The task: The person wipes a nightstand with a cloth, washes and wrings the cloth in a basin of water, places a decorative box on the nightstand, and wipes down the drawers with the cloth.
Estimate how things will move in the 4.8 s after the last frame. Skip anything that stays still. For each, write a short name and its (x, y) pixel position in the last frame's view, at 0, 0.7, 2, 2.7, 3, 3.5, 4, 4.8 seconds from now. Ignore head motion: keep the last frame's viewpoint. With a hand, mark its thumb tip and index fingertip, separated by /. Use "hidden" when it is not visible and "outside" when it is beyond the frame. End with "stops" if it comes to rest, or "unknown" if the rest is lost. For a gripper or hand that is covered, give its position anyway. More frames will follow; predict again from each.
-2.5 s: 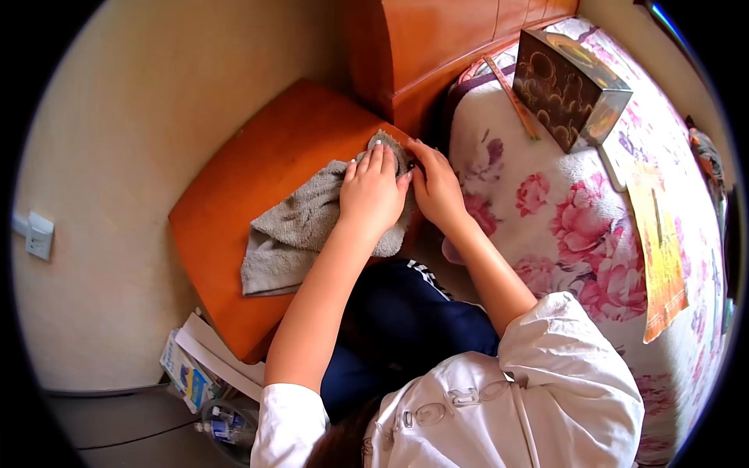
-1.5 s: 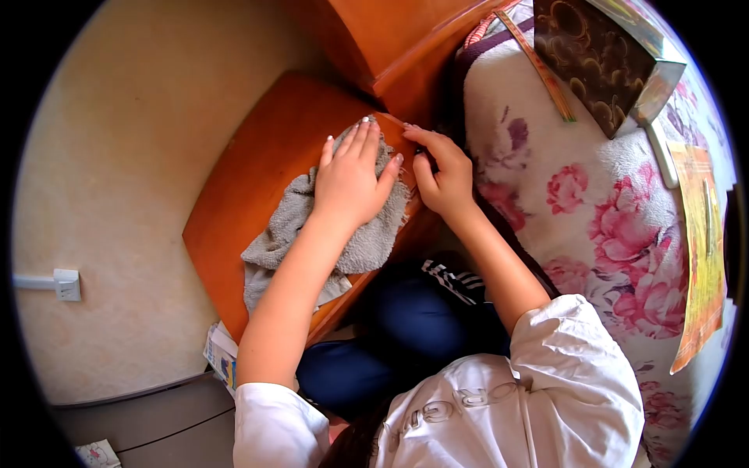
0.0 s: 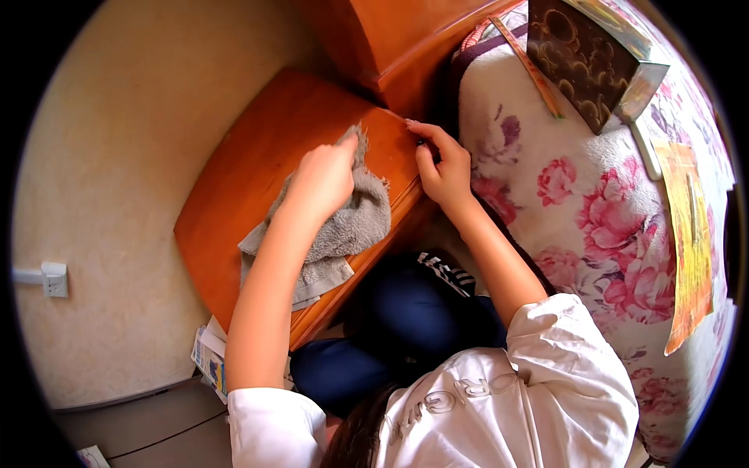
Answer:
gray terry cloth: (325, 225) (320, 230) (321, 231) (327, 218) (310, 226) (304, 219) (309, 223) (307, 228)
left hand: (347, 160)/(350, 139) (345, 156)/(348, 136) (343, 153)/(347, 135) (354, 150)/(364, 128) (368, 170)/(375, 143) (367, 141)/(364, 121) (357, 106)/(355, 107) (363, 142)/(370, 124)

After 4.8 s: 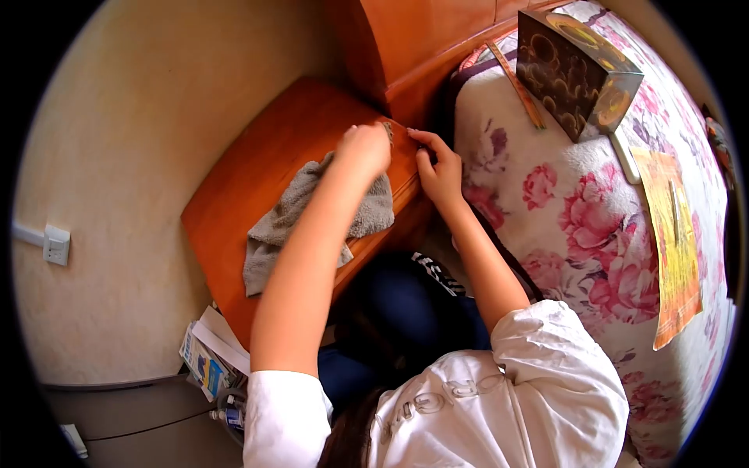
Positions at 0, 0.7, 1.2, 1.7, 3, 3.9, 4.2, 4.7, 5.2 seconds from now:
gray terry cloth: (314, 216) (324, 214) (320, 222) (325, 218) (325, 220) (314, 213) (325, 216) (318, 207) (282, 233)
left hand: (370, 143)/(376, 130) (347, 155)/(361, 135) (337, 174)/(357, 143) (345, 143)/(359, 116) (351, 149)/(361, 121) (347, 172)/(367, 140) (357, 147)/(372, 119) (377, 153)/(394, 127) (331, 207)/(329, 175)

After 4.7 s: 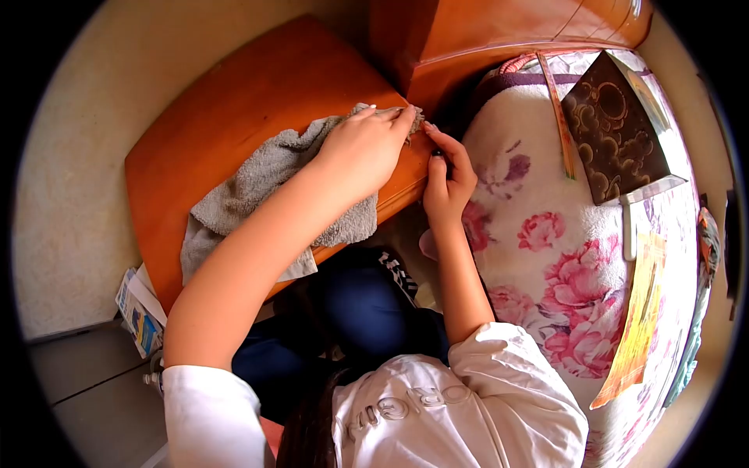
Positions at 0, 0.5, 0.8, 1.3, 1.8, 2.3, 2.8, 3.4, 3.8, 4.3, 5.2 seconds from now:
gray terry cloth: (287, 193) (235, 221) (194, 237) (222, 219) (220, 227) (198, 242) (203, 233) (203, 232) (202, 232) (205, 235) (198, 238)
left hand: (381, 142)/(412, 114) (305, 201)/(311, 156) (237, 204)/(247, 158) (243, 153)/(258, 115) (247, 166)/(268, 120) (250, 208)/(237, 175) (252, 200)/(231, 174) (251, 200)/(233, 175) (251, 202)/(233, 177) (253, 199)/(234, 175) (249, 229)/(229, 192)
right hand: (439, 158)/(433, 134) (440, 156)/(430, 133) (440, 156)/(430, 133) (440, 158)/(430, 133) (437, 159)/(429, 133) (267, 192)/(273, 157) (249, 168)/(260, 131) (243, 163)/(255, 122) (248, 174)/(260, 127) (252, 167)/(258, 122) (262, 211)/(263, 160)

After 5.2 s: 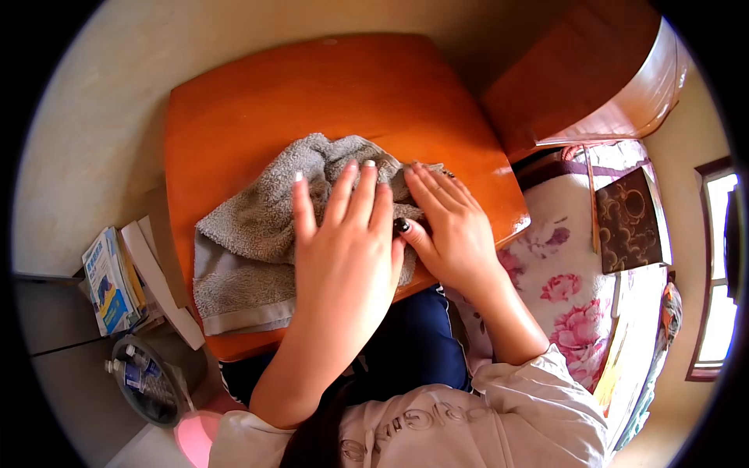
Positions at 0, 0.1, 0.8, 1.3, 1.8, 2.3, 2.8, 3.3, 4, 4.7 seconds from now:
gray terry cloth: (298, 228) (305, 229) (311, 228) (320, 251) (300, 257) (301, 255) (299, 253) (298, 239) (294, 253) (297, 262)
left hand: (391, 240)/(380, 190) (370, 230)/(342, 172) (343, 215)/(319, 184) (397, 248)/(381, 209) (374, 277)/(322, 216) (371, 271)/(320, 211) (366, 269)/(318, 213) (352, 258)/(294, 204) (359, 281)/(318, 214) (370, 300)/(336, 231)
right hand: (400, 224)/(416, 171) (400, 231)/(417, 177) (372, 178)/(388, 125) (416, 164)/(424, 131) (327, 174)/(287, 159) (324, 156)/(282, 146) (313, 145)/(267, 134) (282, 113)/(242, 105) (320, 167)/(265, 177) (334, 177)/(276, 190)

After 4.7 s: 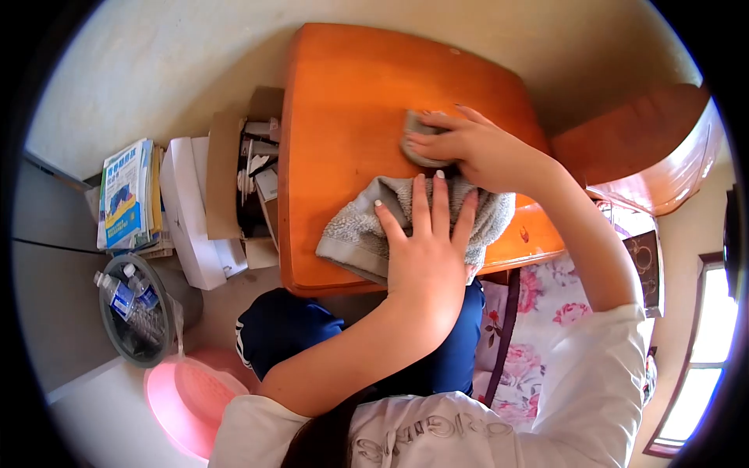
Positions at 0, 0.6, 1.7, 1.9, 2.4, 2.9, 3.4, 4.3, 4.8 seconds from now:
gray terry cloth: (412, 213) (404, 207) (394, 215) (346, 181) (363, 126) (362, 146) (337, 181) (354, 193) (312, 208)
left hand: (466, 263)/(470, 194) (465, 262)/(458, 196) (441, 250)/(455, 203) (382, 207)/(390, 158) (399, 175)/(374, 120) (387, 226)/(372, 172) (439, 282)/(434, 256) (430, 289)/(398, 239) (459, 336)/(463, 306)
right hand: (464, 156)/(411, 146) (373, 146)/(324, 152) (415, 148)/(354, 137) (383, 101)/(318, 88) (327, 35)/(292, 44) (328, 49)/(286, 59) (323, 190)/(277, 214) (327, 179)/(271, 199) (301, 254)/(279, 258)

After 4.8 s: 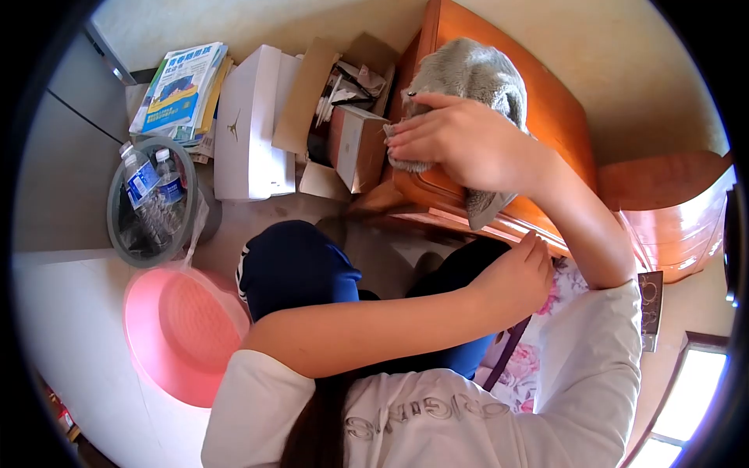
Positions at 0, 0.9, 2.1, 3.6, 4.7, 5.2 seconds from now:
gray terry cloth: (466, 115) (510, 169) (534, 196) (555, 199) (551, 180) (560, 171)
left hand: (528, 282)/(537, 255) (515, 162)/(520, 136) (514, 217)/(542, 173) (526, 214)/(540, 170) (577, 229)/(583, 178) (559, 220)/(561, 175)
right hand: (436, 150)/(405, 151) (432, 253)/(463, 214) (491, 266)/(532, 242) (544, 264)/(564, 244) (575, 156)/(588, 159) (585, 167)/(581, 142)

